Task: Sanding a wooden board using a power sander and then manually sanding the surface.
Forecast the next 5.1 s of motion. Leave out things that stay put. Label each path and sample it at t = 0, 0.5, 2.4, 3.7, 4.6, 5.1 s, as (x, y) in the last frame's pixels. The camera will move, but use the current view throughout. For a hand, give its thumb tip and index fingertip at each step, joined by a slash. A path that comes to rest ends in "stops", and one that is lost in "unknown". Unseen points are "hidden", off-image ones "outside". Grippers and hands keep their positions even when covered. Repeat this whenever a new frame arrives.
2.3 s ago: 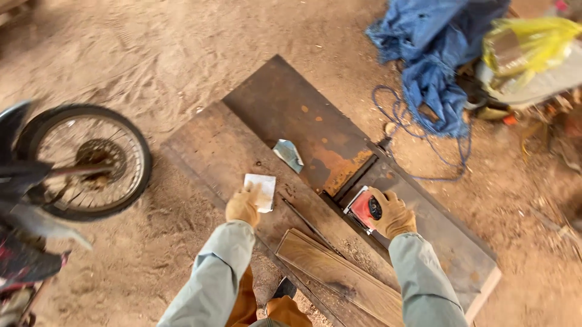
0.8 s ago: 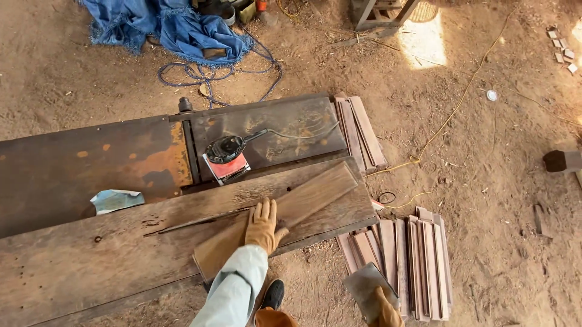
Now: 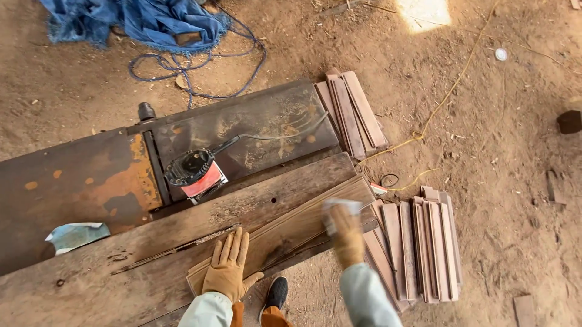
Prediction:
white-backed sandpaper piece: (342, 213) (372, 203) (294, 223) (304, 215) (361, 190) (350, 192)
left hand: (265, 272)/(246, 229) (264, 274)/(246, 234) (280, 264)/(250, 230) stops
right hand: (337, 229)/(322, 212) (347, 211)/(342, 201) (316, 229)/(294, 218) (301, 218)/(298, 217) (349, 199)/(346, 199) (345, 208)/(334, 201)

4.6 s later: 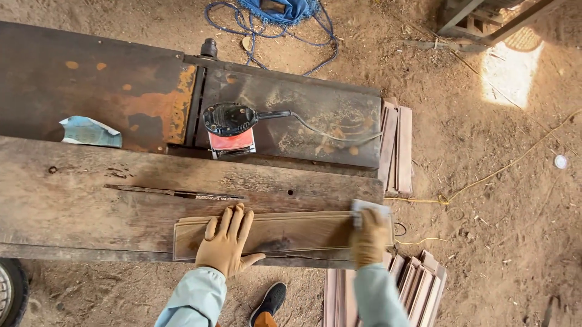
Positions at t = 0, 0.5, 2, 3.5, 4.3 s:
white-backed sandpaper piece: (371, 215) (360, 212) (328, 218) (384, 227) (256, 243)
left hand: (263, 255)/(249, 210) (262, 255)/(249, 210) (262, 258)/(239, 208) (260, 253)/(242, 205) (230, 247)/(234, 202)
right hand: (355, 220)/(352, 218) (347, 227)/(340, 215) (315, 228)/(302, 217) (366, 232)/(369, 216) (261, 253)/(261, 228)

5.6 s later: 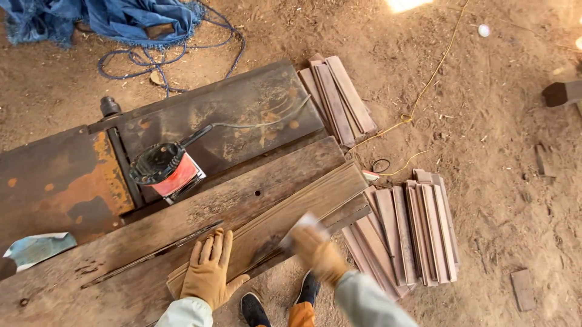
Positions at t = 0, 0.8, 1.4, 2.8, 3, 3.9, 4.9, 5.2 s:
white-backed sandpaper piece: (304, 232) (340, 199) (284, 231) (252, 223) (297, 192) (273, 214) (257, 239) (341, 184)
right hand: (317, 238)/(303, 230) (337, 208)/(333, 205) (304, 231)/(288, 221) (265, 235)/(248, 222) (310, 201)/(287, 194) (285, 227)/(270, 213) (276, 246)/(255, 232) (326, 205)/(324, 183)

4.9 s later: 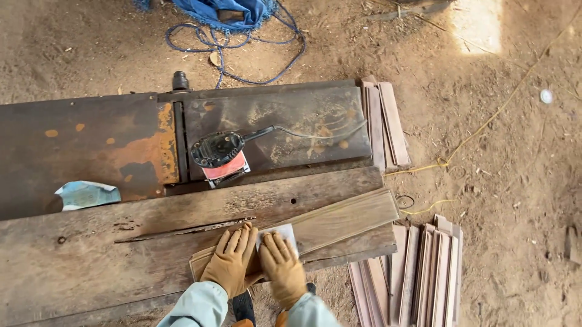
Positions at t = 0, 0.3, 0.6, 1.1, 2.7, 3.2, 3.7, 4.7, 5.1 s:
white-backed sandpaper piece: (276, 241) (369, 208) (317, 222) (300, 236) (384, 196) (382, 201) (363, 192) (387, 198) (382, 190)
left hand: (266, 276)/(254, 228) (266, 272)/(253, 225) (264, 273)/(251, 225) (263, 269)/(253, 223) (263, 269)/(251, 222) (265, 268)/(254, 222) (267, 268)/(255, 222) (354, 239)/(331, 194) (363, 234)/(341, 193)
right hand: (293, 252)/(277, 234) (349, 224)/(353, 203) (326, 243)/(306, 221) (307, 251)/(293, 235) (366, 203)/(365, 193) (361, 204)/(362, 194) (350, 201)/(346, 194) (388, 203)/(386, 200) (384, 202)/(382, 190)

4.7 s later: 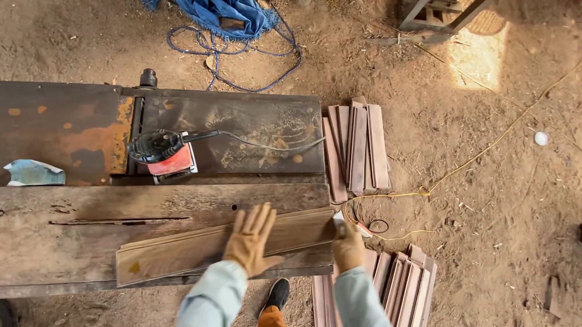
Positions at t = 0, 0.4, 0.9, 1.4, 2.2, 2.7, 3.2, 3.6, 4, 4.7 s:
white-backed sandpaper piece: (341, 223) (332, 213) (333, 215) (340, 233) (348, 234) (344, 231) (346, 232) (347, 235) (347, 233) (342, 221)
left hand: (281, 260)/(268, 211) (294, 257)/(282, 211) (296, 253)/(282, 210) (296, 252)/(283, 209) (297, 251)/(283, 207) stops
right hand: (341, 228)/(339, 224) (332, 227)/(332, 213) (330, 228)/(332, 214) (336, 238)/(335, 224) (344, 228)/(343, 224) (346, 217)/(342, 217) (337, 229)/(340, 225) (344, 229)/(346, 225) (343, 228)/(344, 225) (336, 220)/(338, 219)

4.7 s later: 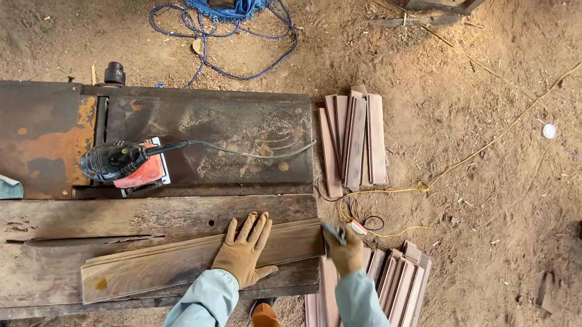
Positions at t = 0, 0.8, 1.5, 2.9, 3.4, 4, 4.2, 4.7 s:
white-backed sandpaper piece: (333, 233) (341, 240) (333, 229) (324, 228) (284, 239) (317, 231) (209, 249) (223, 253)
brown wooden board: (204, 260) (205, 256) (205, 259) (211, 243) (213, 245) (193, 258) (202, 252) (199, 255)
left hand: (278, 267)/(269, 220) (280, 264)/(269, 216) (280, 261)/(268, 215) (233, 272)/(225, 221) (151, 286)/(141, 242) (137, 296)/(128, 250) (144, 295)/(142, 248) (142, 294)/(135, 245)
right hand: (326, 231)/(328, 230) (341, 238)/(343, 236) (329, 227)/(330, 225) (325, 230)/(325, 224) (275, 257)/(268, 237) (281, 233)/(286, 223) (188, 273)/(188, 252) (215, 274)/(217, 249)

